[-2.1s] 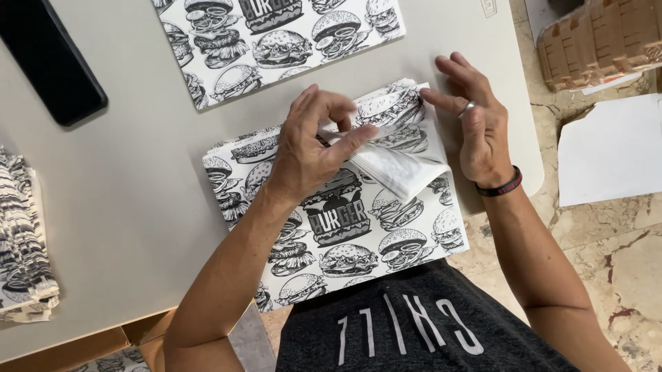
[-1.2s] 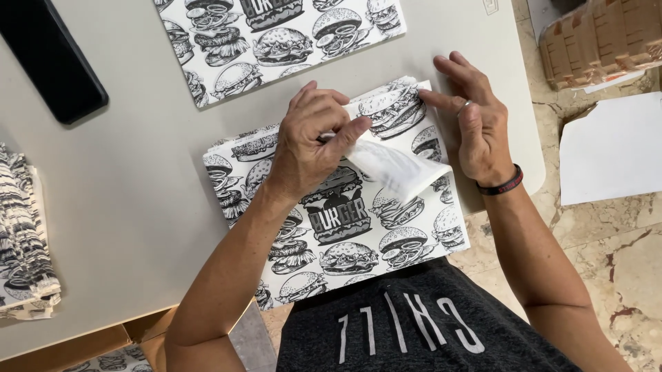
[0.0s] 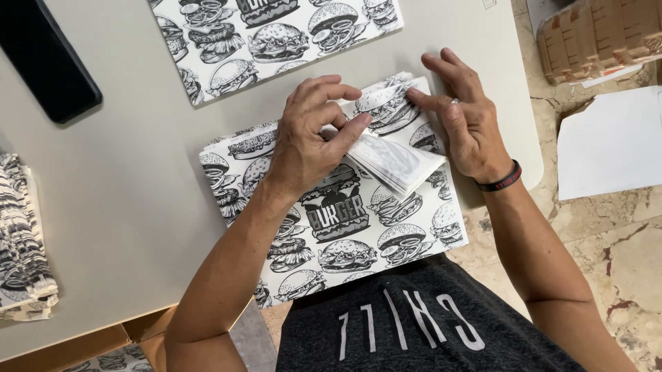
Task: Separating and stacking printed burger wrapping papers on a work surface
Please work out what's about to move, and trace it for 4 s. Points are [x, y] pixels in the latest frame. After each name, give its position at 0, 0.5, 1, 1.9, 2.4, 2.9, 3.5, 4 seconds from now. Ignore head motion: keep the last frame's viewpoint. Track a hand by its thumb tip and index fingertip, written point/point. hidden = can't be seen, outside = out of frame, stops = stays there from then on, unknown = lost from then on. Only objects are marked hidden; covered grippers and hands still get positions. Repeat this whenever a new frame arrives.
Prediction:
left hand: [366, 122]/[345, 136] [359, 123]/[347, 131] [365, 125]/[345, 134] [366, 124]/[349, 120] [366, 122]/[347, 135] [365, 122]/[348, 133] [366, 122]/[343, 137] [373, 132]/[365, 115]
right hand: [449, 106]/[411, 94] [467, 102]/[416, 93] [446, 116]/[401, 102] [472, 105]/[420, 90] [450, 106]/[410, 99] [445, 119]/[397, 109] [447, 109]/[406, 99] [421, 154]/[420, 107]

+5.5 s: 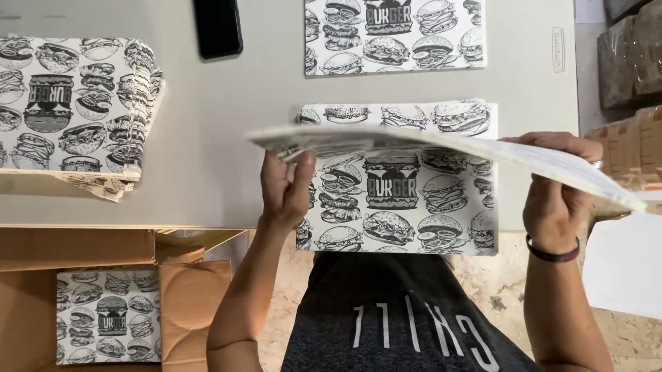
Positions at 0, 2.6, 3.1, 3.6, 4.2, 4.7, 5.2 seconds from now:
batch of burger-print wrapping papers: [434, 147] outside outside outside outside outside [389, 23]
left hand: [310, 158]/[308, 144] outside outside [310, 0]/outside [309, 5]/outside outside [435, 110]/[429, 81]

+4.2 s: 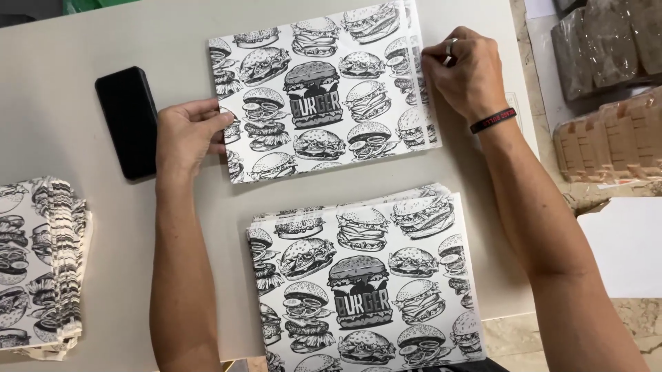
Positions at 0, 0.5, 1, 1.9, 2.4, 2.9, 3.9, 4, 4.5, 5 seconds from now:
batch of burger-print wrapping papers: [316, 91] [314, 95] [318, 192] stops
batch of burger-print wrapping papers: [362, 289] [362, 289] [362, 289] [356, 284] [467, 276] [493, 277] [354, 301] stops
left hand: [232, 115]/[224, 102] [227, 114]/[207, 97] [388, 228]/[375, 197] [410, 235]/[395, 198] [551, 271]/[550, 276] [583, 274]/[589, 267] [403, 258]/[387, 253] [402, 252]/[388, 247] [398, 262]/[384, 259] [402, 251]/[394, 226]

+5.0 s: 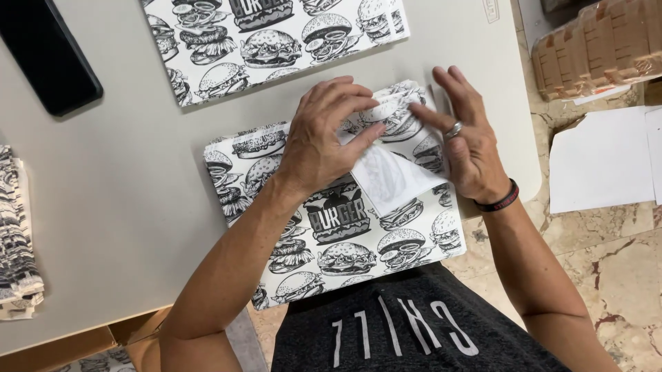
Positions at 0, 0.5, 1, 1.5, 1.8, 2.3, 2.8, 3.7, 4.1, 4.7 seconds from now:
left hand: [383, 130]/[372, 105] [383, 129]/[373, 102] [378, 123]/[356, 141] [381, 132]/[363, 132] [384, 134]/[364, 135] [380, 129]/[372, 113] [383, 149]/[375, 129] [390, 138]/[396, 132] [374, 137]/[393, 105] [388, 138]/[364, 143]
right hand: [459, 138]/[419, 105] [448, 128]/[414, 105] [460, 124]/[422, 100] [472, 123]/[432, 95] [455, 123]/[420, 101] [437, 136]/[446, 112] [424, 127]/[439, 139] [423, 135]/[436, 146] [426, 158]/[409, 150] [439, 127]/[419, 92]

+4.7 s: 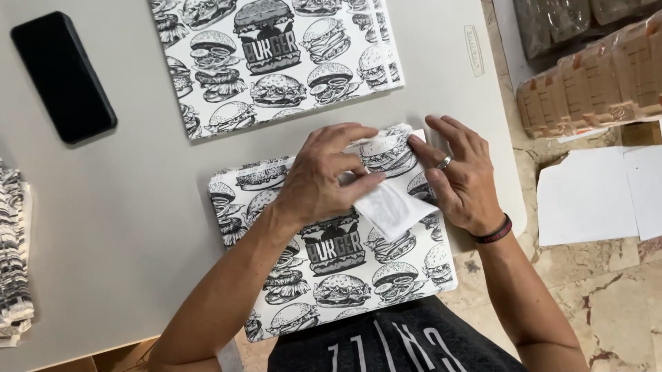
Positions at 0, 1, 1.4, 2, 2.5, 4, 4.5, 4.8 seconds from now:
left hand: [383, 178]/[360, 182] [379, 175]/[372, 154] [380, 170]/[357, 182] [373, 169]/[372, 161] [377, 171]/[389, 157] [392, 194]/[382, 189] [371, 181]/[358, 187] [373, 191]/[353, 195]
right hand: [430, 170]/[412, 137] [455, 171]/[422, 131] [443, 167]/[413, 139] [432, 174]/[434, 154] [417, 168]/[423, 175] [419, 172]/[420, 175] [444, 201]/[415, 178] [429, 178]/[412, 143]

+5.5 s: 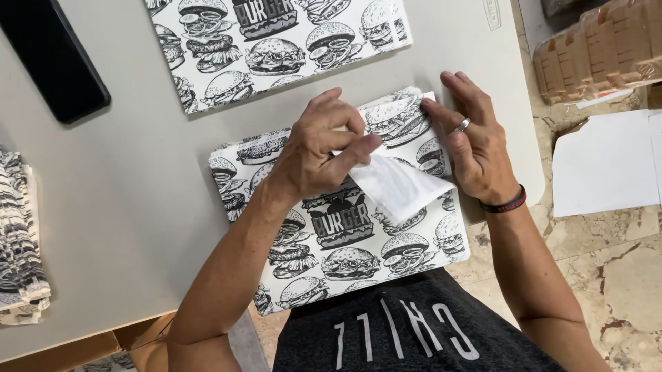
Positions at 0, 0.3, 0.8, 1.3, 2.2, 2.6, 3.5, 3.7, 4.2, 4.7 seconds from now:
left hand: [377, 150]/[363, 162] [382, 153]/[364, 151] [380, 152]/[378, 125] [381, 149]/[377, 138] [369, 144]/[388, 113] [377, 148]/[361, 159] [381, 154]/[360, 161] [381, 151]/[366, 148] [375, 148]/[354, 158] [378, 144]/[373, 129]
right hand: [458, 134]/[428, 104] [449, 143]/[416, 111] [479, 139]/[440, 106] [454, 155]/[431, 137] [432, 185]/[417, 175] [452, 143]/[430, 108] [449, 134]/[422, 106] [445, 137]/[414, 110] [455, 130]/[423, 104] [448, 135]/[438, 92]

